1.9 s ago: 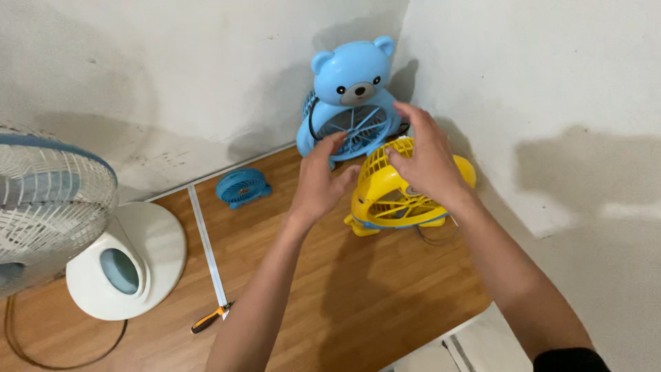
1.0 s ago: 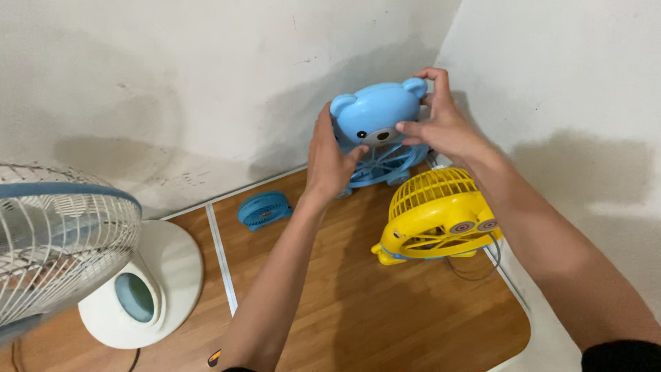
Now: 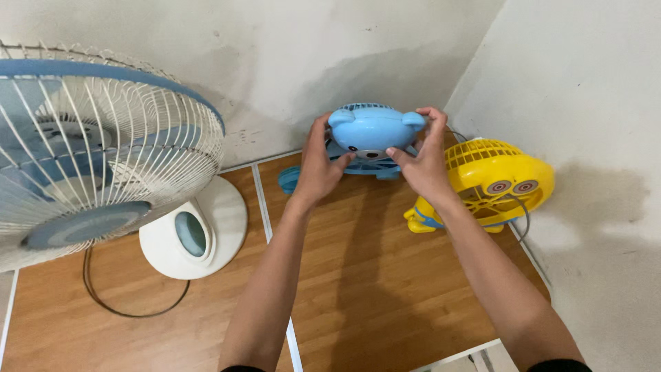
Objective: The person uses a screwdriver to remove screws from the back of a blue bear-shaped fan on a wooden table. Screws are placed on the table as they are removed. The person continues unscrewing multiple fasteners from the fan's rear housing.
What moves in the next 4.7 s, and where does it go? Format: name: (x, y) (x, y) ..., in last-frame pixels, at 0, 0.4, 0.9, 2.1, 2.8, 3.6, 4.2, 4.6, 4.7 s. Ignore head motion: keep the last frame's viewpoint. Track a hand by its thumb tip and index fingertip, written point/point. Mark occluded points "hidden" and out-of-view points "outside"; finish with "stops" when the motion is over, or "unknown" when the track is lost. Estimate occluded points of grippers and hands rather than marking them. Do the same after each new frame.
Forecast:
light blue bear-shaped fan: (370, 141) (364, 144) (357, 144) (350, 155) (348, 197) (337, 210) (333, 215) (326, 213) (326, 213)
small teal mini fan: (290, 180) (290, 180) (311, 177) (261, 180) stops
orange and black screwdriver: (256, 286) (256, 286) (256, 286) (256, 286) (256, 286) (256, 286) (256, 286) (272, 267) (272, 267)
left hand: (353, 156)/(336, 114) (348, 169)/(329, 127) (313, 187)/(308, 164) (310, 182)/(295, 159) (316, 231)/(304, 215) (296, 267)/(290, 246) (290, 272)/(287, 253) (273, 279)/(269, 263) (272, 279)/(268, 265)
right hand: (388, 150)/(418, 110) (381, 151)/(410, 122) (377, 149)/(404, 129) (388, 174)/(400, 159) (369, 233)/(375, 220) (338, 267)/(343, 251) (334, 275)/(327, 254) (307, 289)/(305, 254) (307, 290)/(305, 254)

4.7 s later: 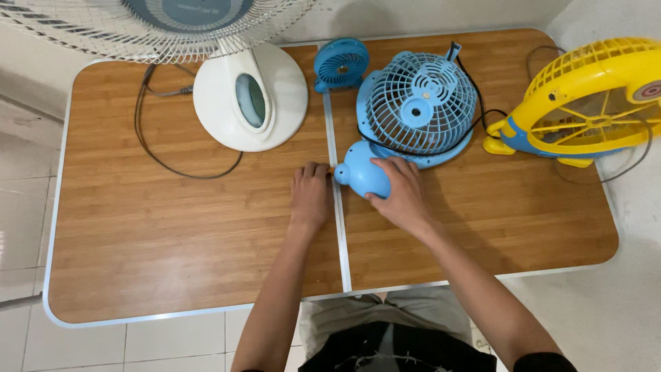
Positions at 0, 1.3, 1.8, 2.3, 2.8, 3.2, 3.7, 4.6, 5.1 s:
light blue bear-shaped fan: (410, 119) (396, 126) (398, 133) (408, 150) (414, 150) (422, 153) (419, 150) stops
orange and black screwdriver: (330, 170) (383, 148) (375, 145) (382, 147) (390, 147) (395, 148) (314, 164) (324, 177) (331, 169)
left hand: (330, 182)/(328, 167) (398, 157)/(375, 132) (388, 150)/(363, 131) (394, 156)/(374, 127) (401, 157)/(382, 127) (401, 155)/(386, 129) (318, 164)/(314, 153) (330, 184)/(329, 161) (344, 169)/(332, 148)
right hand: (368, 197)/(374, 161) (424, 153)/(448, 106) (413, 165)/(446, 123) (431, 181)/(457, 149) (455, 176)/(463, 152) (455, 163)/(462, 144) (354, 177)/(343, 154) (346, 186)/(339, 168) (347, 184)/(344, 171)

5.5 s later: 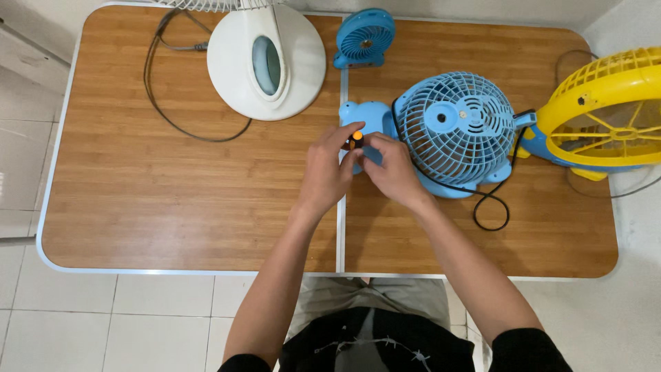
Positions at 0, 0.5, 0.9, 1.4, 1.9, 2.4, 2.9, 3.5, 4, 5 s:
left hand: (357, 152)/(363, 123) (356, 157)/(365, 129) (361, 156)/(371, 132) (365, 155)/(365, 144) (363, 152)/(353, 142) (358, 148)/(366, 131) (353, 151)/(366, 134) (349, 151)/(363, 132) (358, 151)/(360, 135) (360, 148)/(366, 132)
right hand: (361, 156)/(357, 144) (361, 159)/(359, 151) (361, 161)/(362, 153) (360, 161)/(355, 150) (373, 158)/(369, 148) (358, 167)/(359, 151) (361, 169)/(364, 155) (362, 185)/(360, 144) (364, 178)/(355, 133) (358, 159)/(357, 149)

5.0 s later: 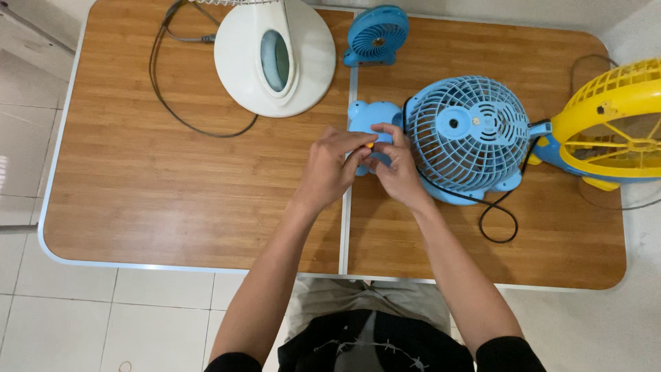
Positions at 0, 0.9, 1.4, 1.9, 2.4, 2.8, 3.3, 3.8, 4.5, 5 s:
left hand: (367, 152)/(374, 136) (367, 155)/(378, 137) (367, 154)/(359, 140) (375, 160)/(382, 145) (385, 159)/(360, 152) (368, 155)/(383, 137) (378, 158)/(365, 144) (366, 158)/(366, 142) (368, 155)/(367, 139) (381, 156)/(356, 146)

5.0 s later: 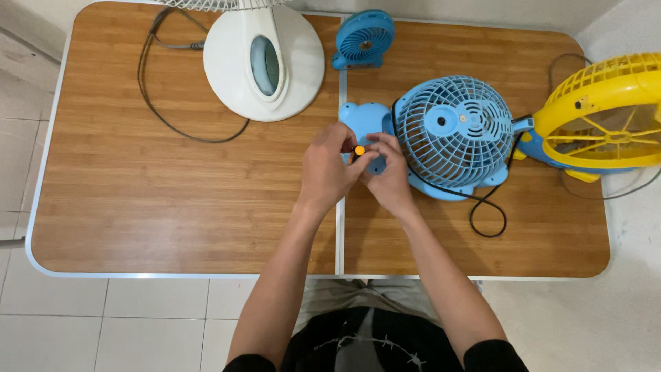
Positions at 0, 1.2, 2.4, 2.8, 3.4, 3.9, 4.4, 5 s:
left hand: (375, 156)/(350, 147) (371, 156)/(352, 143) (361, 148)/(368, 132) (373, 157)/(357, 142) (364, 156)/(352, 136) (356, 158)/(362, 135) (355, 163)/(353, 134) (364, 149)/(355, 132)

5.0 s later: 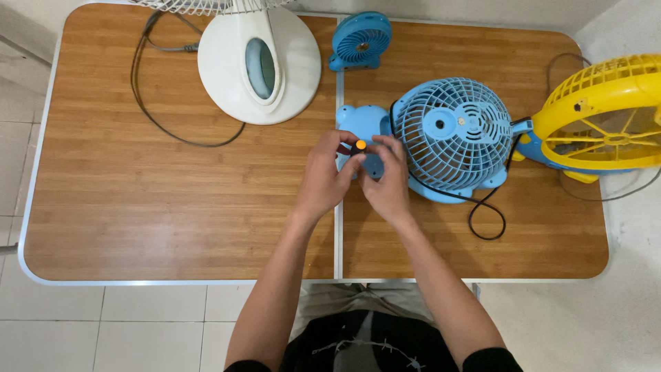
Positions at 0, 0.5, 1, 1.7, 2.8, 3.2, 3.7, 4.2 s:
light blue bear-shaped fan: (434, 139) (434, 139) (434, 139) (434, 139) (434, 139) (434, 139) (434, 139) (441, 156)
orange and black screwdriver: (358, 149) (360, 154) (365, 153) (366, 148) (311, 139) (322, 125) (340, 128) (340, 145)
small dark screw: hidden hidden hidden (337, 163) hidden hidden (272, 156) (272, 156)
left hand: (363, 157)/(355, 139) (349, 166)/(350, 150) (345, 176)/(349, 168) (345, 160)/(339, 156) (274, 153)/(273, 146) (311, 142)/(304, 121) (346, 134)/(342, 129) (345, 149)/(340, 148)
right hand: (360, 166)/(365, 150) (359, 166)/(357, 156) (364, 162)/(357, 151) (363, 161)/(363, 151) (309, 150)/(311, 147) (322, 143)/(325, 134) (372, 157)/(379, 133) (370, 189)/(379, 154)

